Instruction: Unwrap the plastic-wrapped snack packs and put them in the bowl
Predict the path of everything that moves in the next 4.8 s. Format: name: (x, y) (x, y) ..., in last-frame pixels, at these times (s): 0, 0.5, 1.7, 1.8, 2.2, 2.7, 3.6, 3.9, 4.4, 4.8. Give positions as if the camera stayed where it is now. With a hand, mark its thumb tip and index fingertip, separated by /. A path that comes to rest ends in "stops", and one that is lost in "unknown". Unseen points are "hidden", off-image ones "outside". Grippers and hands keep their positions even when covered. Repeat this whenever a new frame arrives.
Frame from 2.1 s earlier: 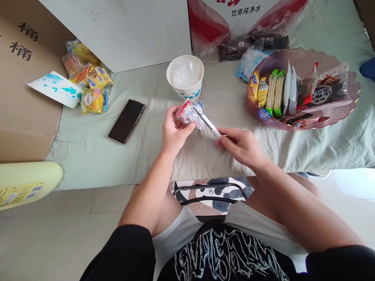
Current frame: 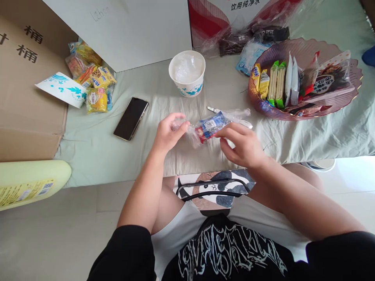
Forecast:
dark blue snack pack: (213, 124) (210, 121) (223, 113) (231, 113) outside outside (313, 103) stops
red and cream snack pack: (203, 135) (207, 136) (214, 137) (220, 138) (356, 77) (331, 79) stops
clear plastic wrap: (202, 130) (205, 134) (161, 117) (168, 124) (177, 126) (176, 121) (170, 134) (190, 129) (211, 119) (205, 126)
left hand: (190, 123)/(187, 120) (204, 140)/(192, 135) (116, 100)/(129, 112) (131, 100)/(139, 113) (152, 100)/(155, 115) (152, 99)/(156, 113) (146, 113)/(156, 125) (141, 101)/(156, 120) (178, 121)/(169, 117) (177, 114)/(175, 112)
right hand: (222, 139)/(214, 138) (214, 137)/(203, 127) (214, 125)/(219, 123) (221, 125)/(226, 122) outside (367, 61)/outside unknown

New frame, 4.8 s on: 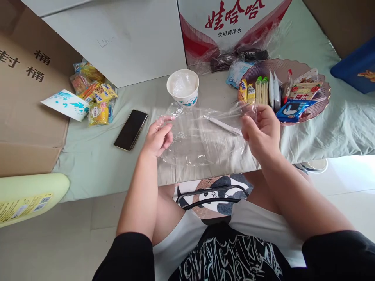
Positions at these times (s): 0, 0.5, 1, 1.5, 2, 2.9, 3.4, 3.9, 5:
clear plastic wrap: (202, 134) (196, 138) (203, 140) (209, 154) (199, 166) (201, 137) (202, 148) (194, 146) (202, 135)
left hand: (176, 124)/(174, 122) (154, 130)/(147, 136) (161, 123)/(160, 133) (164, 140)/(161, 125) (161, 126)/(174, 113) (199, 139)/(199, 128) (191, 133)/(188, 133) (183, 140)/(178, 137) (196, 139)/(196, 135)
right hand: (238, 117)/(239, 113) (240, 123)/(243, 129) (243, 120)/(243, 119) (263, 109)/(239, 116) (198, 159)/(204, 157) (211, 134)/(213, 135) (217, 129)/(222, 130) (208, 142)/(211, 123) (209, 137)/(212, 137)

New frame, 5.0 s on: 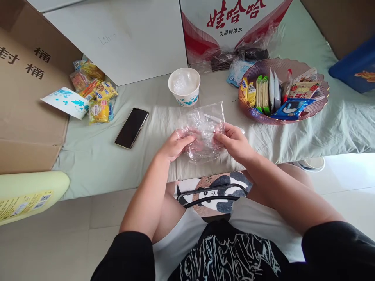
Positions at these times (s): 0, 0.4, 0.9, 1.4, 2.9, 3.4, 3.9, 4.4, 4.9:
clear plastic wrap: (203, 133) (204, 143) (200, 129) (210, 136) hidden hidden hidden hidden (183, 83)
light blue snack packs: (238, 73) (238, 73) (238, 73) (238, 73) (238, 73) (238, 73) (241, 63) (218, 74) (212, 110)
clear plastic wrap: (240, 69) (240, 69) (240, 69) (240, 69) (240, 69) (240, 69) (244, 61) (223, 70) (220, 98)
left hand: (198, 137)/(197, 133) (189, 136)/(186, 135) (180, 128)/(173, 118) (210, 136)/(211, 136) unknown
right hand: (210, 135)/(213, 135) (217, 130)/(218, 132) (215, 132)/(221, 125) (209, 136)/(214, 135) (209, 129)/(208, 128) (212, 126)/(213, 125) (210, 124)/(209, 123) (209, 129)/(207, 129) (230, 103)/(221, 104)

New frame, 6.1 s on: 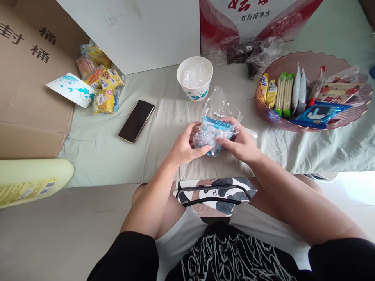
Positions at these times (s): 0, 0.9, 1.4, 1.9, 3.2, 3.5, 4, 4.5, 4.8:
white utility knife: (246, 130) (246, 130) (246, 130) (246, 130) (214, 128) (231, 129) (232, 125) stops
light blue snack packs: (213, 134) (215, 144) (212, 145) (209, 125) (199, 121) (173, 109) (206, 131) (209, 136) (207, 137)
clear plastic wrap: (213, 125) (215, 136) (210, 140) (206, 127) (198, 121) (171, 111) (207, 133) (205, 134) (204, 139)
left hand: (211, 147)/(203, 125) (213, 148)/(201, 109) (215, 142)/(214, 122) (207, 130)/(205, 125) (198, 125)/(182, 117) (168, 113)/(160, 110) (203, 140)/(194, 119) (177, 130)/(176, 119) (191, 138)/(193, 128)
right hand: (215, 137)/(216, 125) (215, 140)/(213, 112) (216, 135)/(208, 137) (211, 139)/(201, 127) (221, 135)/(214, 137) (232, 131)/(226, 130) (242, 127)/(233, 121) (239, 133)/(230, 132) (223, 146)/(215, 138)

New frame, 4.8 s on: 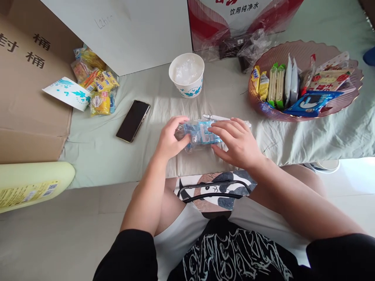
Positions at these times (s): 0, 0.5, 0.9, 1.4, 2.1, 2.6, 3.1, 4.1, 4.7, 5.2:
light blue snack packs: (201, 133) (201, 136) (199, 136) (195, 137) (197, 130) (211, 130) (363, 61) (312, 89) (287, 98) (302, 96)
clear plastic wrap: (198, 134) (203, 141) (208, 136) (206, 132) (201, 133) (203, 136) (200, 124) (198, 121) (205, 114) (191, 129)
left hand: (187, 135)/(188, 125) (178, 119)/(177, 127) (180, 146)/(182, 129) (179, 142)/(174, 124) (178, 147)/(183, 139) (185, 139)/(185, 135) (186, 134)/(184, 131) (190, 133)/(189, 130) (191, 133)/(189, 130) (184, 143)/(186, 142)
right hand: (218, 141)/(209, 133) (213, 163)/(211, 160) (213, 143)/(204, 129) (202, 145)/(195, 130) (203, 141)/(197, 123) (208, 139)/(207, 122) (344, 76)/outside (311, 94)/(311, 71) (289, 103)/(291, 78) (211, 131)/(200, 109)

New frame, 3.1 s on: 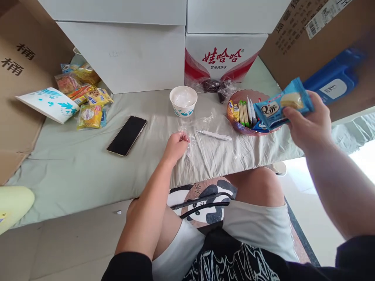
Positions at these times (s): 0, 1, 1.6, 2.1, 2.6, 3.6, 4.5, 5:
light blue snack packs: (282, 104) (264, 116) (252, 120) (261, 119) stops
clear plastic wrap: (198, 137) (195, 135) (201, 130) (189, 141) (186, 145) (199, 147) (193, 153) (201, 158)
left hand: (185, 146)/(185, 143) (188, 145)/(188, 142) (189, 145)/(188, 142) (183, 154)/(186, 152) (156, 145)/(151, 138) (180, 153)/(170, 152) (172, 152)/(173, 144) (175, 153)/(171, 146)
right hand: (277, 110)/(287, 97) (264, 119)/(261, 106) (253, 124)/(252, 109) (207, 142)/(199, 125) (207, 158)/(208, 161) (228, 130)/(224, 146) (211, 136)/(211, 126) (222, 140)/(219, 130)

